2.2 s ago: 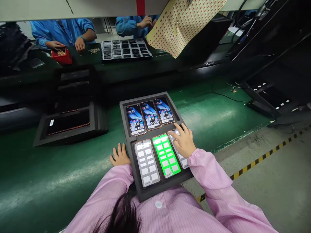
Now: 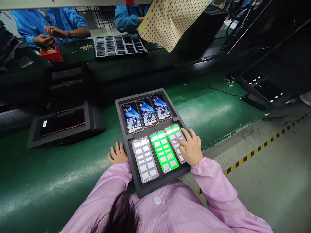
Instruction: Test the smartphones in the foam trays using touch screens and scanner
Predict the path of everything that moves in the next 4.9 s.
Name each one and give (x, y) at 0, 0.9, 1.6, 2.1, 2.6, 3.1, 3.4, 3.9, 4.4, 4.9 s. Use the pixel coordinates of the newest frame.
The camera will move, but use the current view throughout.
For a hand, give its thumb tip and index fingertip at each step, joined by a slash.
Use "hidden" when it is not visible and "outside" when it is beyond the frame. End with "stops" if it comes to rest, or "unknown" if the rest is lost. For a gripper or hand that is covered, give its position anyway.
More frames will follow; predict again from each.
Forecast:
right hand: (183, 145)/(174, 140) (192, 147)/(183, 141) (181, 154)/(172, 148) (189, 153)/(179, 147) (196, 150)/(187, 145) (197, 157)/(188, 152) (190, 160)/(181, 155) (189, 165)/(179, 160) (197, 167)/(187, 161) (201, 159)/(191, 153)

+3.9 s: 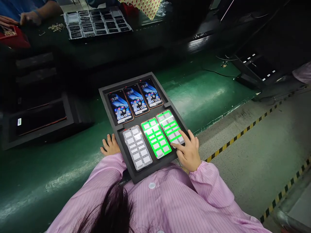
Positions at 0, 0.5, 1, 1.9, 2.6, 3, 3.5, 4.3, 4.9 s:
right hand: (181, 149)/(171, 146) (189, 150)/(179, 145) (193, 143)/(184, 138) (184, 126)/(175, 122) (170, 120)/(162, 116) (165, 124)/(157, 119) (174, 138)/(165, 133) (185, 153)/(174, 146) (193, 148)/(184, 142)

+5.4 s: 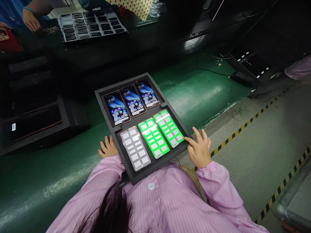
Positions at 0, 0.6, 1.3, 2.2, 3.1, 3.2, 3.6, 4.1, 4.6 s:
left hand: (113, 142)/(110, 136) (114, 142)/(111, 136) (114, 142)/(112, 136) (118, 144)/(113, 137) stops
right hand: (191, 145)/(183, 139) (185, 146)/(176, 140) (172, 125)/(165, 122) (154, 137)/(145, 132) (141, 138)/(135, 132) (142, 137)/(136, 131) (145, 139)/(139, 135) (133, 147)/(127, 143) (142, 150)/(134, 145)

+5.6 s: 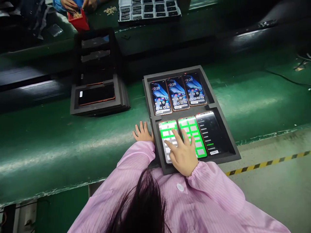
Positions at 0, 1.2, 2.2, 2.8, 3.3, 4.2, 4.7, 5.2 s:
right hand: (173, 151)/(165, 141) (173, 157)/(170, 146) (179, 164)/(176, 153) (184, 167)/(180, 156) (178, 172)/(174, 160) (185, 149)/(179, 140) (180, 132)/(174, 125) (165, 133)/(160, 125)

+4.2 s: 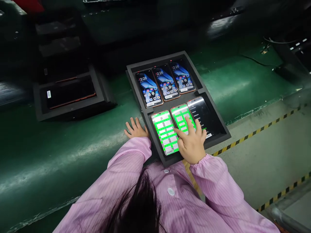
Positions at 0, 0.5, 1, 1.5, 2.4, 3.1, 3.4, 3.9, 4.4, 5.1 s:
right hand: (181, 138)/(174, 130) (174, 123)/(167, 117) (160, 126)/(152, 119) (166, 140)/(157, 133) (182, 163)/(173, 153) (174, 141)/(166, 133) (168, 126)/(162, 119) (163, 112)/(155, 105) (168, 103)/(161, 98) (182, 94)/(176, 89)

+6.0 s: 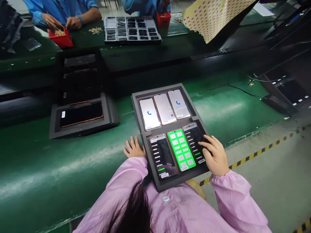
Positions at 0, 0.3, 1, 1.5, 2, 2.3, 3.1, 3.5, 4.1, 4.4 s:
right hand: (204, 148)/(198, 144) (204, 161)/(195, 160) (191, 176)/(183, 174) (210, 168)/(206, 167) (206, 174)/(204, 175) (195, 179)/(192, 179) (195, 144)/(194, 137) (205, 137)/(201, 140) (182, 148)/(181, 147) (189, 146)/(186, 148)

